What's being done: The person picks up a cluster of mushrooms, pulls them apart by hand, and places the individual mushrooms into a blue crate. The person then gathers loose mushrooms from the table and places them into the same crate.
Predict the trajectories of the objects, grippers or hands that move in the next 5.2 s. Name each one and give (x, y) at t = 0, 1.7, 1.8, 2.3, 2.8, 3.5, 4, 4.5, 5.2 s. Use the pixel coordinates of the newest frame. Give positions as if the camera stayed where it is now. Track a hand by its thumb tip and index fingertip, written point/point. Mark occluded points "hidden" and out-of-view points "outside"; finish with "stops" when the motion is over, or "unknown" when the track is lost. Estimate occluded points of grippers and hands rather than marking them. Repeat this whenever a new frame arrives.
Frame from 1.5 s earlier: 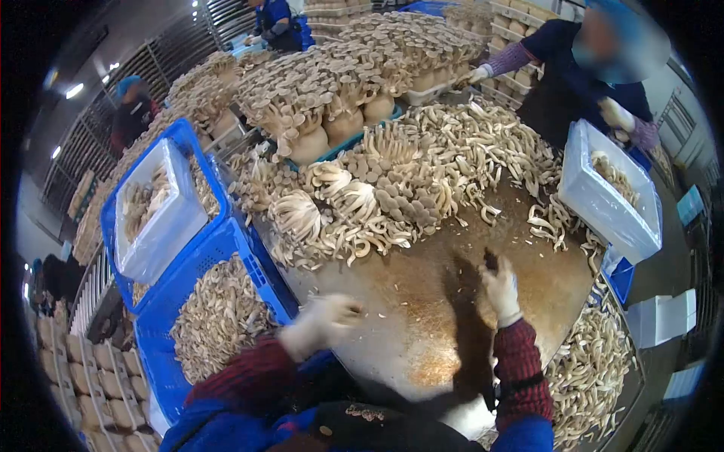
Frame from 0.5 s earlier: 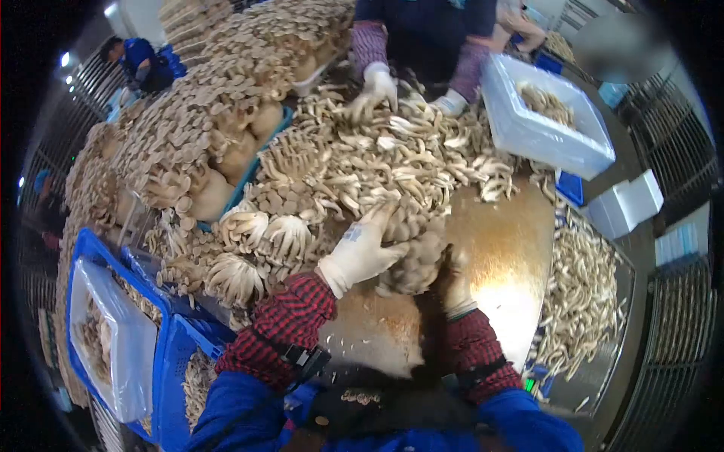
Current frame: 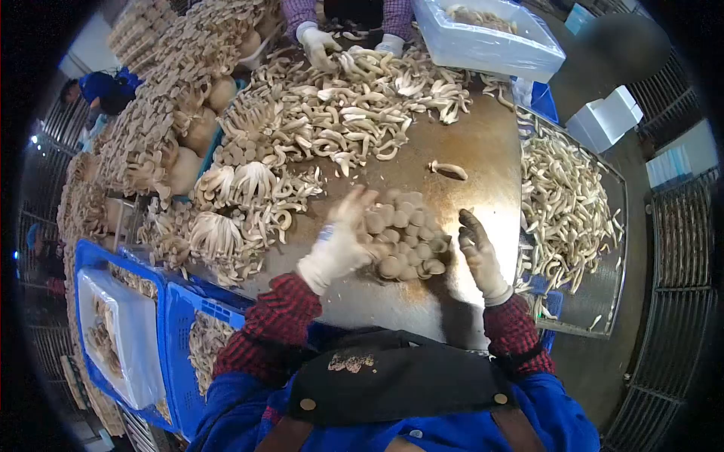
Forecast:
mushroom cluster: (404, 235) (437, 183) (426, 171) (405, 165) (429, 167) (409, 165) (424, 170) (435, 179) (429, 172)
left hand: (388, 247)/(377, 194) (426, 194)/(440, 172) (432, 192)/(419, 157) (410, 184)/(388, 157) (424, 195)/(428, 160) (428, 200)/(393, 152) (419, 211)/(424, 174) (440, 231)/(418, 166) (459, 228)/(439, 180)
right hand: (461, 237)/(465, 211) (468, 224)/(471, 194) (455, 218)/(471, 184) (440, 237)/(452, 213) (470, 213)/(487, 192) (454, 230)/(473, 209) (462, 220)/(479, 200) (464, 220)/(478, 186) (467, 200)/(476, 178)

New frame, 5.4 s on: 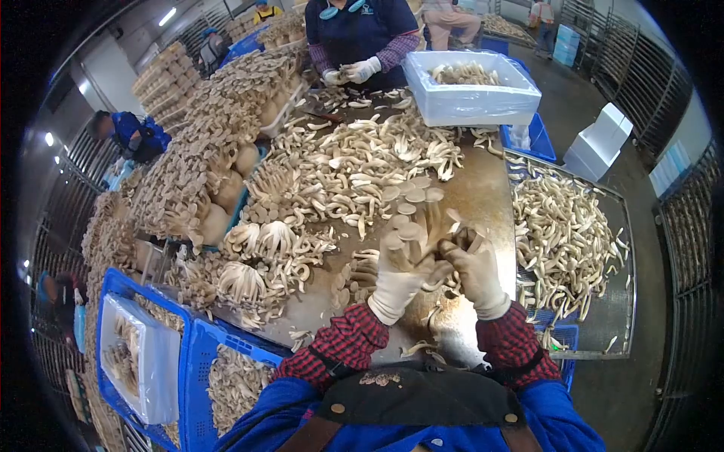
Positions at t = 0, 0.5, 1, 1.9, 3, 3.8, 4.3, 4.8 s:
mushroom cluster: (412, 220) (400, 220) (422, 227) (403, 216) (413, 218) (431, 245) (433, 237) (471, 235)
left hand: (433, 261)/(410, 225) (411, 255)/(398, 215) (424, 261)/(417, 229) (402, 240)/(408, 219) (412, 243)/(405, 216) (409, 266)/(422, 241) (423, 273)/(413, 226) (414, 257)/(395, 214)
right hand: (443, 246)/(444, 232) (442, 254)/(453, 240) (437, 251)/(448, 230) (442, 251)/(448, 231) (439, 245)/(444, 232) (458, 264)/(446, 252) (460, 269)/(464, 232) (483, 246)/(470, 224)

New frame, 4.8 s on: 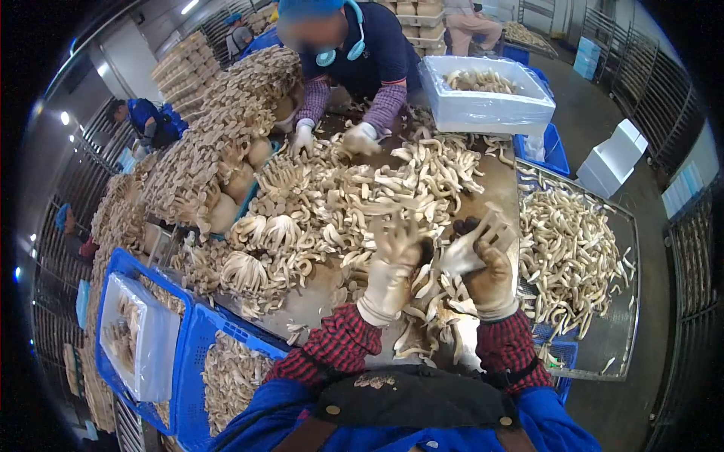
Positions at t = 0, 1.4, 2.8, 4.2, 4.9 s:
mushroom cluster: (469, 243) (463, 252) (462, 257) (473, 247) (406, 265)
left hand: (412, 261)/(396, 217) (440, 256)/(443, 247) (423, 243)/(431, 242) (454, 288)/(446, 268) (412, 277)/(416, 260)
right hand: (480, 254)/(469, 232) (480, 262)/(475, 226) (485, 256)/(474, 236) (499, 234)/(480, 227) (438, 255)/(426, 240)

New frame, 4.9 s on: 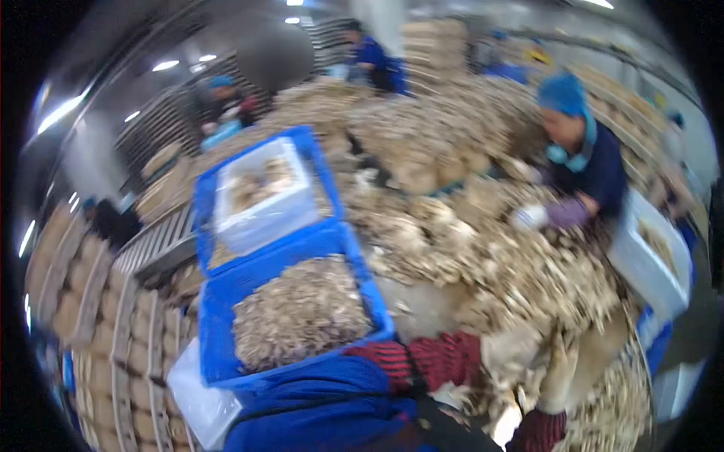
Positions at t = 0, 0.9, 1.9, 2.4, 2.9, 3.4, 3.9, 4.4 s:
mushroom cluster: (532, 333) (224, 184) (296, 182) (296, 182) hidden hidden hidden hidden
large mushroom cluster: (489, 315) (489, 315) (489, 315) (506, 321) (554, 279) (526, 260) (527, 266) (534, 282)
left hand: (530, 345)/(539, 336) (232, 205)/(234, 186) (282, 190)/(285, 177) (490, 315)/(498, 305) (514, 258)/(544, 274) (490, 251)/(523, 255) (502, 257)/(520, 257) (504, 273)/(532, 281)
right hand: (562, 342)/(561, 327) (407, 256)/(409, 256) (552, 372)/(554, 363) (504, 356)/(515, 336) (572, 311)/(568, 292) (550, 292)/(554, 279) (542, 300)/(560, 287) (532, 346)/(540, 342)

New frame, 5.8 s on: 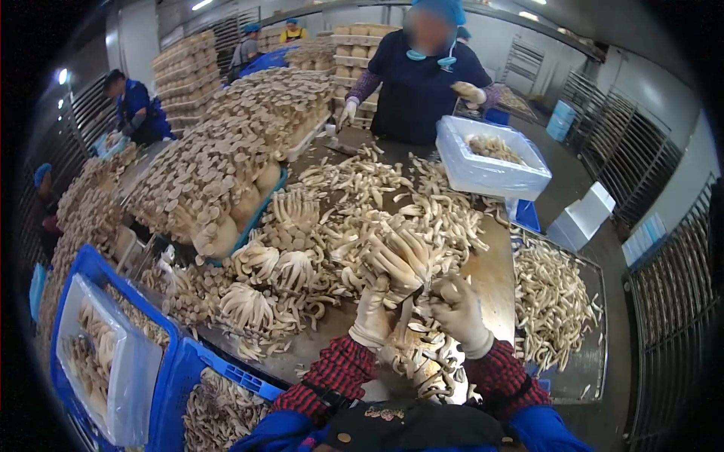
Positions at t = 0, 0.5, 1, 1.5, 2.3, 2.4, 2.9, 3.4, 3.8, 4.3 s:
large mushroom cluster: (398, 255) (409, 259) (410, 259) (414, 264) (422, 273) (417, 276) (421, 274) (413, 261) (410, 275) (416, 276)
left hand: (386, 277)/(395, 264) (411, 300)/(411, 271) (410, 289)/(407, 269) (405, 291)/(404, 268) (418, 299)/(416, 273) (416, 301)/(415, 279) (427, 303)/(414, 275) (422, 303)/(409, 281) (374, 289)/(399, 286) (388, 286)/(407, 276)
right hand: (425, 304)/(432, 288) (437, 279)/(446, 263) (420, 298)/(432, 278) (426, 298)/(436, 272) (447, 271)/(443, 266) (439, 274)/(441, 258) (442, 277)/(446, 267) (462, 308)/(466, 282) (448, 306)/(448, 294) (461, 306)/(467, 283)

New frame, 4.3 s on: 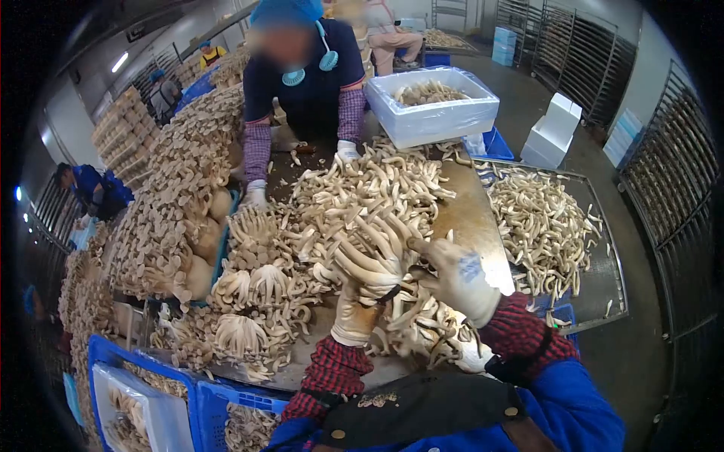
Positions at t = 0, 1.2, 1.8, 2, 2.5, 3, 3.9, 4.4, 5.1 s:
large mushroom cluster: (372, 253) (338, 247) (343, 248) (350, 248) (356, 257) (361, 258) (384, 251) (352, 250) (366, 247)
small dark knife: (389, 295) (365, 291) (364, 292) (367, 297) (381, 295) (380, 299) (376, 288) (375, 282) hidden
left hand: (343, 275)/(363, 257) (312, 280)/(337, 253) (319, 283)/(339, 257) (356, 290)/(352, 260) (368, 290)/(353, 257) (375, 293)/(359, 259) (383, 293)/(376, 263) (325, 263)/(343, 244) (369, 274)/(360, 247)
right hand: (420, 273)/(418, 248) (395, 262)/(394, 246) (397, 263)/(398, 254) (397, 255)/(396, 238) (404, 257)/(396, 243) (399, 252)/(395, 245) (401, 281)/(397, 260) (400, 285)/(392, 265) (395, 259)/(390, 246)

